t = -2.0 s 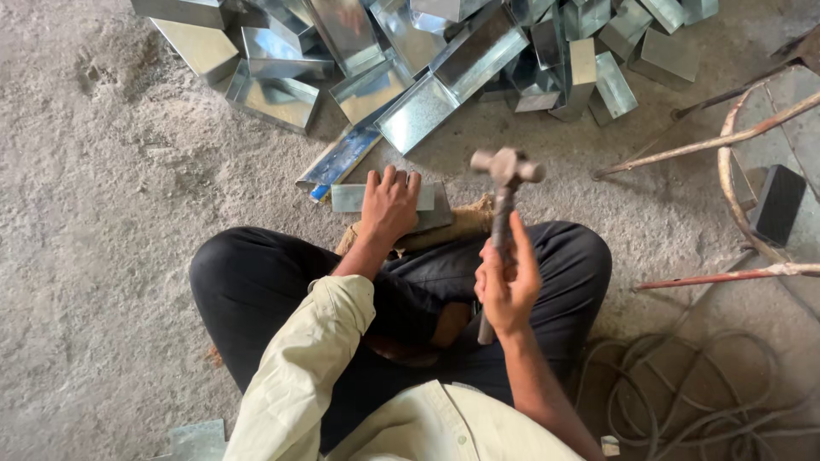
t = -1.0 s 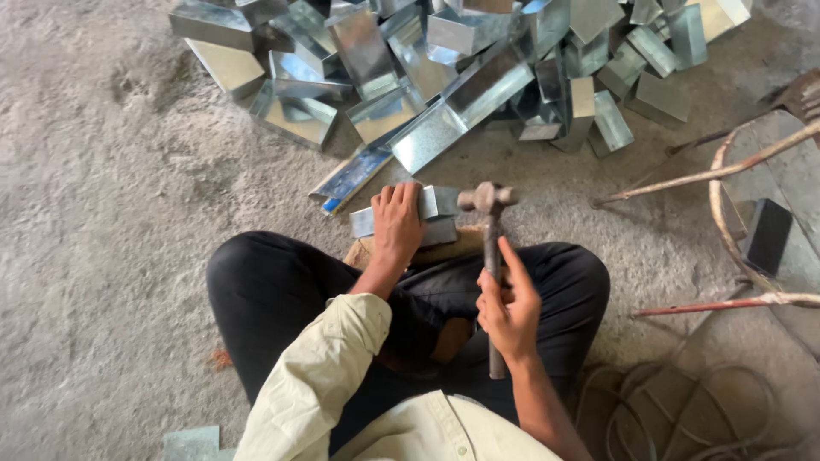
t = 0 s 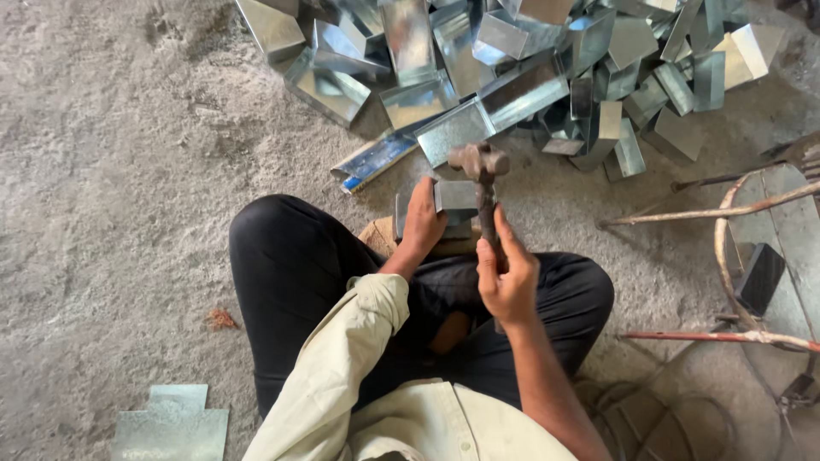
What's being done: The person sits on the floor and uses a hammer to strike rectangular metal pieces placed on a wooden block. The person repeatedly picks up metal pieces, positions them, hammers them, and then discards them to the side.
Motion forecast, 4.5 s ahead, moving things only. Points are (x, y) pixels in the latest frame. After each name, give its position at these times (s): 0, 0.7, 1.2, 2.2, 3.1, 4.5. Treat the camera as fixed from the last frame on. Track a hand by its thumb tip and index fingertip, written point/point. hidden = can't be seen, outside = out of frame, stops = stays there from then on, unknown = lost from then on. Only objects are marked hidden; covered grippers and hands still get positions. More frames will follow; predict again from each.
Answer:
ball-peen hammer: (488, 218) (536, 261) (549, 258) (496, 254) (595, 270) (476, 259)
rectangular sheet-metal tray: (448, 200) (449, 218) (438, 227) (425, 191) (426, 215) (457, 198)
left hand: (440, 209)/(437, 183) (434, 212)/(438, 200) (442, 219)/(446, 207) (434, 224)/(436, 213) (451, 194)/(437, 202) (424, 193)/(432, 200)
right hand: (483, 242)/(498, 206) (529, 273)/(545, 244) (542, 276)/(560, 247) (492, 269)/(504, 244) (566, 296)/(588, 276) (478, 282)/(486, 253)

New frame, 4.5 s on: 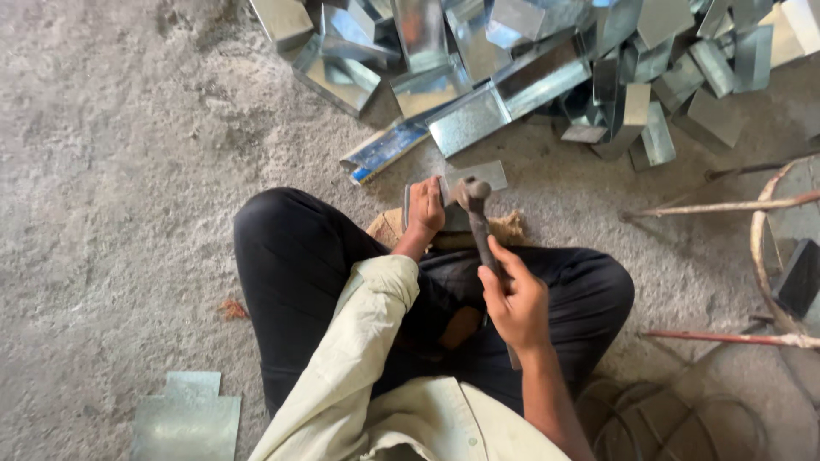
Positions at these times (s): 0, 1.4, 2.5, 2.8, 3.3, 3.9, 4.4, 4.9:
ball-peen hammer: (484, 250) (497, 265) (496, 231) (515, 214) (535, 184) hidden hidden hidden
rectangular sheet-metal tray: (469, 186) (429, 205) (439, 200) (439, 196) (433, 159) (147, 91) (75, 118) (75, 118)
left hand: (434, 180)/(443, 187) (461, 178)/(441, 198) (415, 197)/(411, 186) (419, 203)/(409, 189) (412, 180)/(393, 169) (133, 144)/(98, 143) (278, 323)/(273, 319) (323, 391)/(314, 375)
right hand: (487, 273)/(495, 243) (494, 268)/(502, 248) (487, 234)/(498, 214) (514, 209)/(513, 206) (554, 173)/(534, 175) (486, 177)/(486, 166) (494, 183)/(493, 171) (512, 182)/(514, 170)

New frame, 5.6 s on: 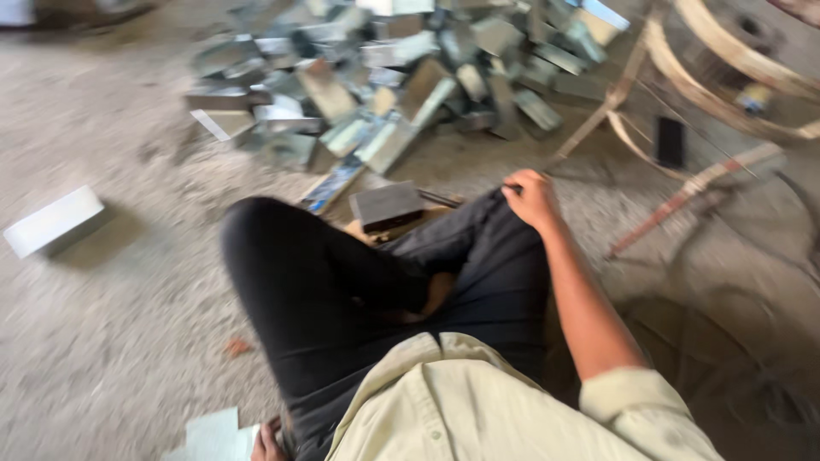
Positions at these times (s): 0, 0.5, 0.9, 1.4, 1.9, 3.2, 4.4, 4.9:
left hand: (268, 402)/(269, 404) outside outside outside outside outside outside outside
right hand: (503, 182)/(505, 173) (494, 137)/(485, 116) (446, 177)/(424, 151) (361, 200)/(333, 182) (191, 242)/(146, 240) (95, 240)/(65, 240) (317, 117)/(312, 103) (309, 95)/(294, 81)

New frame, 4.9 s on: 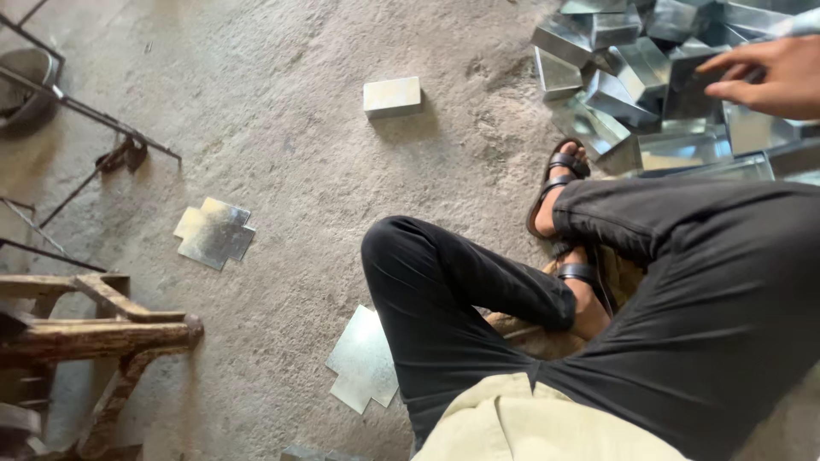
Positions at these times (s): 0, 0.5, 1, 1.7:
white square board with chipped edges: hidden (298, 249) (396, 289) (407, 286)
left hand: (150, 232)/(156, 233) (240, 285)/(251, 285) (387, 277)/(356, 253) (373, 335)/(361, 327)
right hand: (711, 96)/(704, 74) (700, 176)/(692, 157) (693, 149)/(682, 141) (696, 143)/(682, 130)

